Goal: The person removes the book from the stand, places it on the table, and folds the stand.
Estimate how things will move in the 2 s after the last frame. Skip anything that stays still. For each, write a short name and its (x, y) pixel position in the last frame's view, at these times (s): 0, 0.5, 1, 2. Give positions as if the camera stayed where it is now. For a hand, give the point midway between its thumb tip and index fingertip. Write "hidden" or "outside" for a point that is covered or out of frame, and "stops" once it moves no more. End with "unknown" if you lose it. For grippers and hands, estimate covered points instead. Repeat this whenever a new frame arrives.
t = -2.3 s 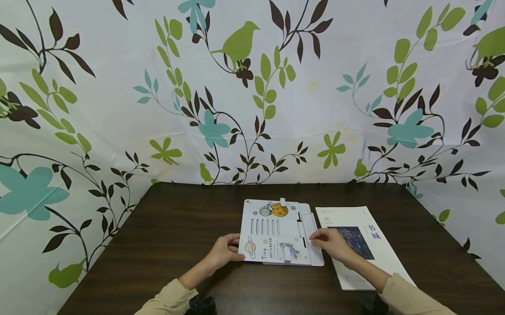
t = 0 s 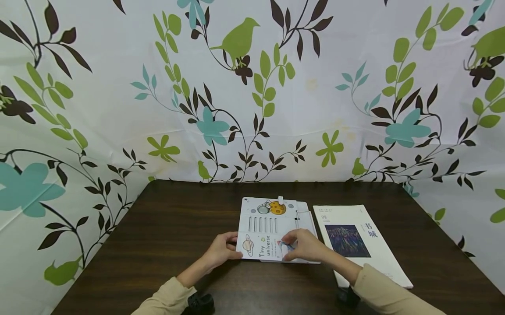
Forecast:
right hand: (281, 256) (281, 257) (281, 240) (282, 203)

